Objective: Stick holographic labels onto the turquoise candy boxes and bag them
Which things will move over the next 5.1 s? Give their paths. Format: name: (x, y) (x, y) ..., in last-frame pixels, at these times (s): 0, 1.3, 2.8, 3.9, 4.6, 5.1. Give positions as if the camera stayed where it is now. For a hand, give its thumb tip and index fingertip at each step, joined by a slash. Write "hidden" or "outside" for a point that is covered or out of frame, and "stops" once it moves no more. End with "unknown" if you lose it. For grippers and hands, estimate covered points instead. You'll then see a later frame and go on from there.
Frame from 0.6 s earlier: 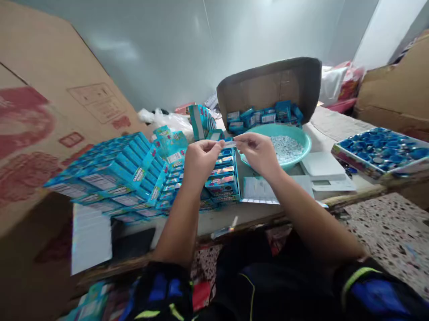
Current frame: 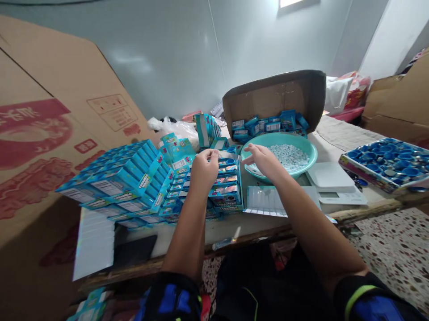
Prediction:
holographic label strip: (219, 156) (218, 153) (226, 150) (230, 156) (230, 159) (228, 159)
left hand: (216, 149)/(220, 156) (212, 150)/(222, 154) (216, 144)/(218, 139) (227, 158)/(231, 152) (227, 160)/(229, 153) (220, 156)/(221, 149)
right hand: (248, 144)/(243, 152) (222, 151)/(221, 159) (228, 136)/(226, 137) (241, 155)/(241, 144) (241, 159)/(241, 153) (253, 174)/(248, 170)

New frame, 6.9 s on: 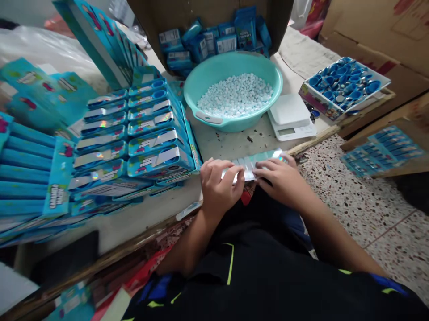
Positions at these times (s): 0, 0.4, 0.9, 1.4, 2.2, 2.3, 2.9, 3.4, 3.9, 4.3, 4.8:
holographic label sheet: (249, 167) (245, 167) (246, 168) (231, 169) (234, 168) (234, 168) (234, 168) (234, 168) (234, 168) (234, 168) (238, 158)
holographic label strip: hidden hidden hidden hidden (244, 168) (241, 165) (102, 54) (145, 68) (159, 90) (161, 98) (147, 102)
left hand: (240, 172)/(241, 171) (259, 157)/(255, 154) (258, 170)/(255, 167) (193, 184)/(200, 183) (200, 201)/(177, 176) (214, 204)/(180, 170) (91, 28)/(90, 31) (137, 59)/(140, 67) (155, 95)/(153, 94) (151, 106)/(141, 94) (209, 200)/(228, 211)
right hand: (259, 178)/(252, 176) (266, 174)/(257, 171) (266, 167)/(260, 162) (254, 153)/(245, 145) (236, 171)/(232, 186) (236, 168)/(237, 186) (140, 94)/(133, 50) (144, 55)/(149, 74) (167, 95)/(163, 73) (172, 106)/(169, 97) (245, 133)/(240, 132)

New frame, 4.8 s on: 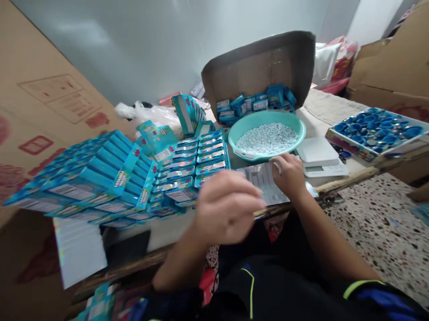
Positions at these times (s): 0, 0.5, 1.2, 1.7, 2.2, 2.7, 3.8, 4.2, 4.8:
holographic label sheet: (268, 183) (284, 176) (272, 191) (273, 195) (266, 187) stops
holographic label strip: hidden hidden hidden hidden (232, 131) (213, 125) (215, 126) (210, 115) (201, 123)
left hand: (249, 197)/(260, 204) (266, 172)/(262, 160) (292, 192)/(288, 185) (292, 202)/(293, 198) (222, 127)/(216, 133) (209, 126)/(209, 125) (205, 118)/(205, 113) (203, 109)/(212, 123) (202, 111)/(203, 120)
right hand: (275, 165)/(270, 164) (295, 169)/(296, 152) (307, 211)/(301, 205) (308, 207)/(301, 204) (263, 143)/(253, 138) (218, 124)/(215, 119) (222, 124)/(221, 124) (215, 109)/(210, 121) (204, 131)/(208, 146)

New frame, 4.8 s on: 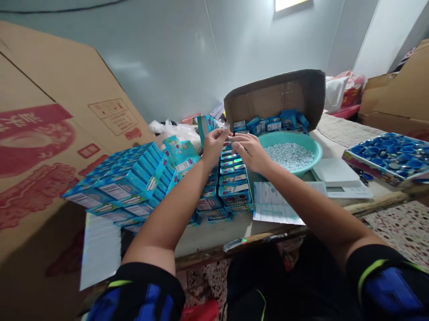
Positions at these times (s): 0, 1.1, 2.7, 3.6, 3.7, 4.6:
holographic label sheet: (280, 203) (280, 203) (280, 203) (280, 203) (280, 203) (289, 201)
holographic label strip: (229, 136) (238, 135) (239, 143) (237, 148) (237, 148) hidden
left hand: (230, 127)/(229, 134) (242, 137)/(241, 139) (235, 145)/(232, 143) (231, 146)/(228, 146) unknown
right hand: (233, 143)/(233, 157) (239, 134)/(236, 137) (244, 140)/(243, 138) (243, 148)/(244, 147) (243, 149)/(243, 146) (312, 187)/(308, 180)

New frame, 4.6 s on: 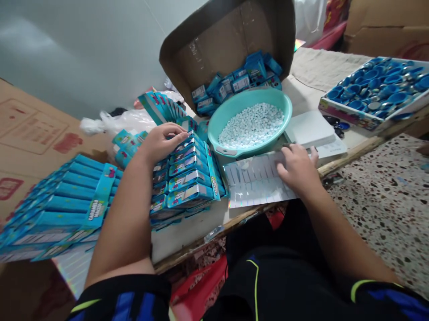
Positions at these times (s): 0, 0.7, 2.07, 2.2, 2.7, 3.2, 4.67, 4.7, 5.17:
holographic label sheet: (261, 179) (264, 191) (274, 195) (273, 196) (275, 196) (273, 197) (250, 218) (248, 218) (269, 264)
tray of turquoise candy boxes: (74, 203) (74, 203) (78, 210) (89, 201) (123, 189) hidden (154, 214) stops
left hand: (188, 135)/(188, 138) (195, 134)/(194, 134) (104, 222)/(33, 247) (117, 219)/(57, 233) (139, 200)/(94, 211) unknown
right hand: (280, 163)/(277, 154) (272, 208)/(275, 206) (273, 214)/(264, 203) (273, 215)/(263, 203) (272, 214)/(263, 203) (271, 213)/(263, 202) (277, 250)/(268, 247) (271, 251)/(263, 247) (262, 282)/(252, 278)

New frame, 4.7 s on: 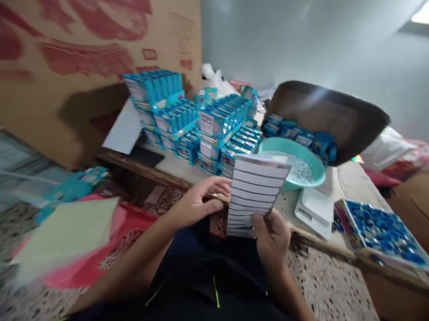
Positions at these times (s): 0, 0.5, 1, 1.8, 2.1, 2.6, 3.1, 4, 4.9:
holographic label sheet: (255, 193) (242, 221) (173, 206) (206, 220) (212, 222) (210, 219) (214, 211) hidden (310, 161)
holographic label strip: hidden hidden hidden hidden hidden hidden (217, 224) (183, 158) (208, 97)
left hand: (227, 199)/(230, 183) (218, 200)/(228, 200) (186, 182)/(193, 201) unknown
right hand: (256, 215)/(255, 210) (242, 220)/(238, 213) (204, 210)/(209, 190) (218, 221)/(214, 221) (223, 217)/(218, 220) (223, 212)/(220, 213) (237, 207)/(236, 210) unknown

